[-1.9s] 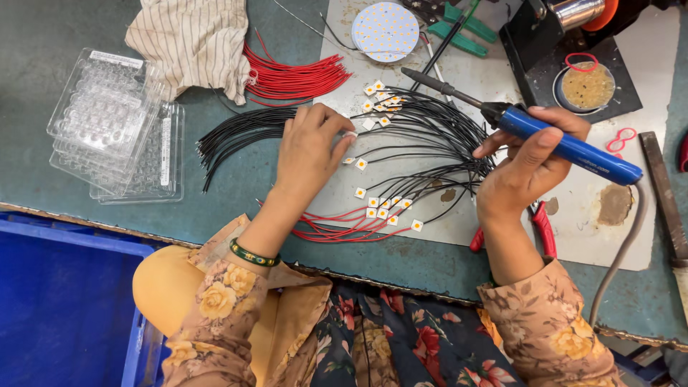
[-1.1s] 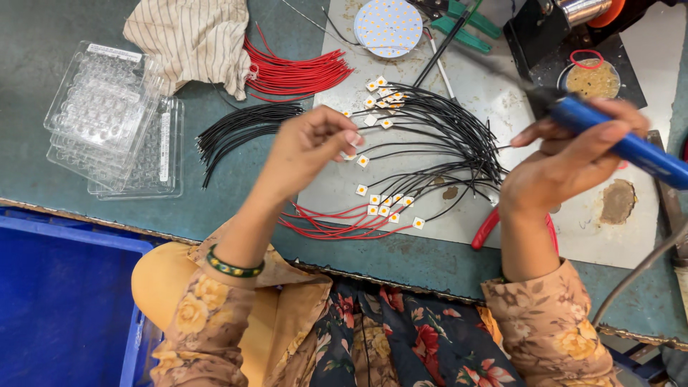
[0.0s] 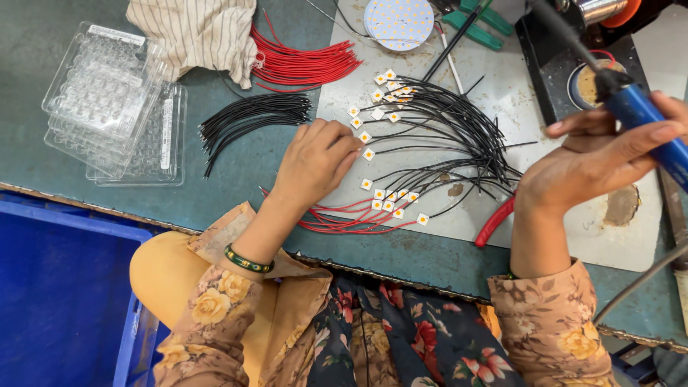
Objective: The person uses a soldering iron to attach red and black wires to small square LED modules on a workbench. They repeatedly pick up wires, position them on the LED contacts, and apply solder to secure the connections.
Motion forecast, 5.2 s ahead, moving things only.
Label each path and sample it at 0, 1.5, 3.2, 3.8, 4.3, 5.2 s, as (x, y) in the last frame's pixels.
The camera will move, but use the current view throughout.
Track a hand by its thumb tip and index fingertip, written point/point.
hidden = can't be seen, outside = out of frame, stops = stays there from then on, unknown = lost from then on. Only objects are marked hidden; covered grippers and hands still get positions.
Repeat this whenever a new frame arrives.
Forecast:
blue soldering iron: (629, 102) (582, 104) (588, 113) (582, 121) (565, 128) (475, 203)
short red wire: hidden hidden hidden (316, 80) (301, 165) (321, 214)
square LED module with black wire: hidden (368, 149) (369, 164) stops
square LED module with black wire: (364, 137) (369, 141) (371, 157) stops
left hand: (357, 155)/(358, 146) (366, 155)/(362, 142) outside (341, 83)/(336, 86) (325, 162)/(328, 153) (349, 217)/(351, 203)
right hand: (658, 144)/(644, 106) (626, 131)/(603, 109) (615, 137)/(570, 132) (621, 149)/(604, 119) (614, 155)/(588, 127) (504, 207)/(510, 188)

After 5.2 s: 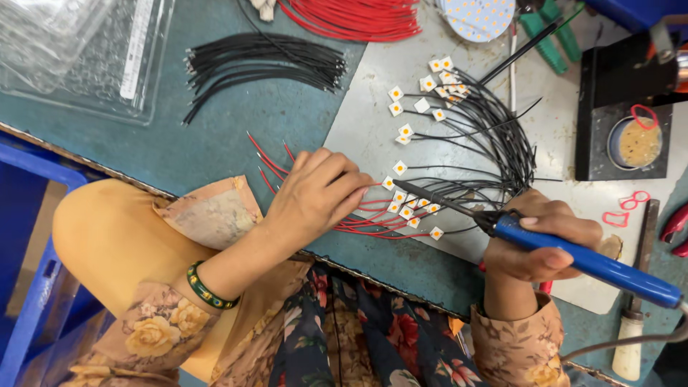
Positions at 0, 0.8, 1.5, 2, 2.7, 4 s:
blue soldering iron: (518, 229) (497, 233) (495, 233) (483, 241) (494, 245) (595, 197)
short red wire: (328, 185) (326, 185) (326, 189) (324, 190) (319, 192) (352, 201)
left hand: (361, 196)/(370, 182) (364, 196)/(369, 185) (365, 200)/(369, 189) (366, 199)/(368, 189) (365, 199)/(364, 192) (387, 34)/(387, 21)
right hand: (564, 252)/(556, 222) (529, 256)/(529, 225) (526, 255)/(524, 226) (505, 263)/(512, 234) (524, 272)/(551, 229) (623, 238)/(632, 195)

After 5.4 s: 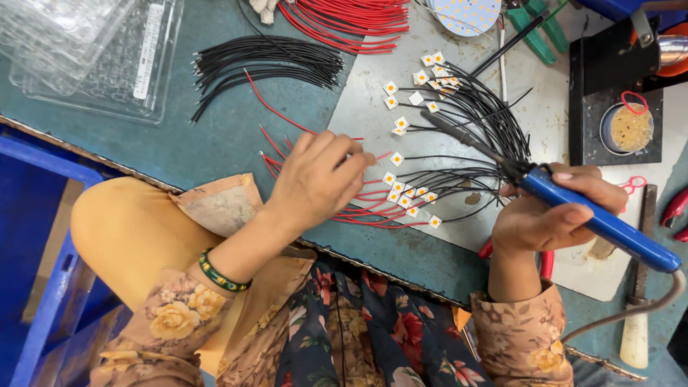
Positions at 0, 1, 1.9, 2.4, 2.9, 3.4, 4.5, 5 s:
blue soldering iron: (540, 183) (551, 191) (490, 219) (484, 217) (471, 216) (484, 216) (463, 222) (467, 220)
short red wire: (339, 161) (321, 164) (315, 155) stops
right hand: (585, 209)/(578, 178) (602, 221)/(577, 188) (521, 242)/(529, 211) (510, 236)/(515, 207) (489, 228)/(502, 207) (510, 232)/(519, 208) (481, 245)/(498, 217) (486, 241)/(500, 213)

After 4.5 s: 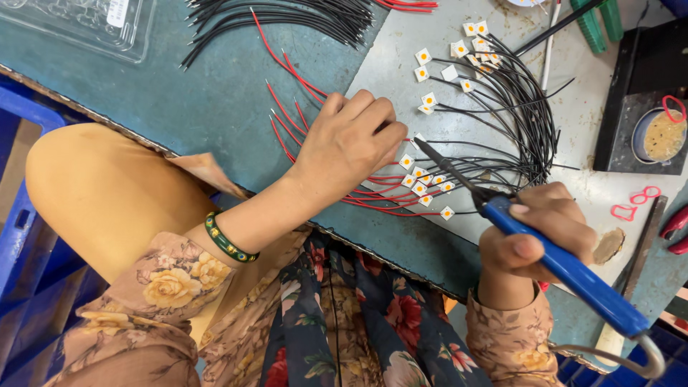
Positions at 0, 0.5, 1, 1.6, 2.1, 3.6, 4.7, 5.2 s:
blue soldering iron: (505, 214) (507, 211) (501, 209) (508, 208) (549, 209) (607, 156) (644, 157) (657, 165)
short red wire: (338, 116) (338, 115) (338, 116) (339, 117) (340, 115) (349, 135) stops
square LED module with black wire: (424, 56) (424, 56) (424, 56) (424, 56) (424, 56) (424, 56) (424, 56) (419, 69)
left hand: (392, 146)/(393, 136) (391, 147)/(394, 135) (393, 146)/(396, 134) (393, 146)/(397, 133) (393, 145)/(396, 133) (404, 132)/(408, 117) (404, 94)/(423, 78) (414, 54)/(441, 26)
right hand: (529, 243)/(541, 212) (531, 238)/(541, 207) (517, 231)/(536, 203) (531, 231)/(546, 200) (594, 244)/(589, 213) (651, 198)/(649, 157) outside/(663, 159) outside/(678, 165)

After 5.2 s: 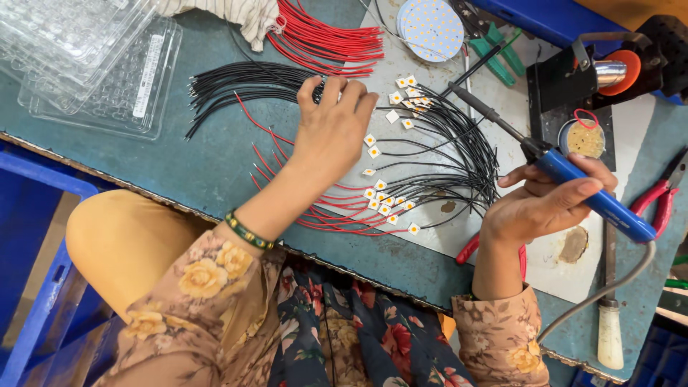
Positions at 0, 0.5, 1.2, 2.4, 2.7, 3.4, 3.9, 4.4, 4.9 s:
blue soldering iron: (554, 164) (550, 161) (549, 162) (477, 202) (486, 204) (473, 202) (470, 201) (469, 201) (459, 203)
short red wire: (277, 137) (277, 137) (282, 142) (306, 178) stops
square LED module with black wire: (366, 125) (366, 136) (372, 141) stops
left hand: (360, 117)/(374, 96) (365, 162)/(363, 153) (336, 143)/(334, 138) (351, 180)/(347, 175) stops
right hand: (594, 190)/(573, 162) (599, 185)/(569, 162) (596, 184)/(564, 160) (514, 211)/(505, 191) (527, 211)/(514, 195) (504, 208)/(494, 189) (500, 207)/(492, 188) (502, 207)/(495, 189) (486, 216)/(480, 191)

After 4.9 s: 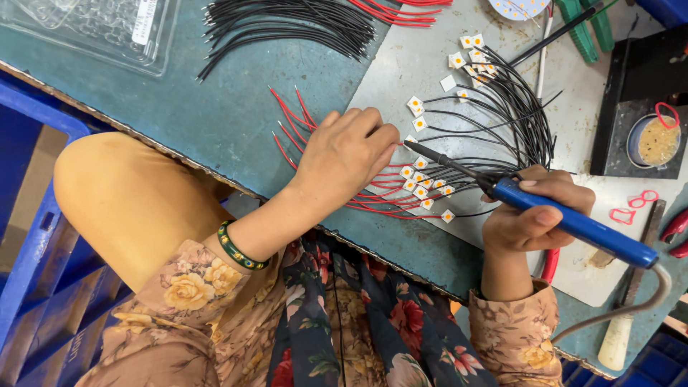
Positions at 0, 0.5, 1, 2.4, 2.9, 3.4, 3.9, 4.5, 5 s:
blue soldering iron: (516, 195) (492, 200) (455, 209) (622, 169) (646, 175) (606, 189) (562, 183) (534, 183) (518, 189)
short red wire: (339, 139) (338, 139) (334, 139) (364, 158) stops
short red wire: hidden hidden hidden hidden outside (356, 106) (344, 99) (339, 111) (340, 110)
left hand: (395, 150)/(390, 141) (385, 151)/(387, 143) (379, 150)/(384, 141) (399, 112)/(401, 95) (440, 3)/outside (409, 131)/(406, 124) (405, 124)/(410, 117) (401, 137)/(404, 128) (392, 133)/(406, 125)
right hand: (552, 217)/(541, 183) (514, 222)/(526, 191) (443, 219)/(464, 198) (686, 206)/(637, 173) outside/(656, 176) outside/(630, 185) (606, 210)/(595, 175) (573, 206)/(563, 172) (544, 208)/(544, 174)

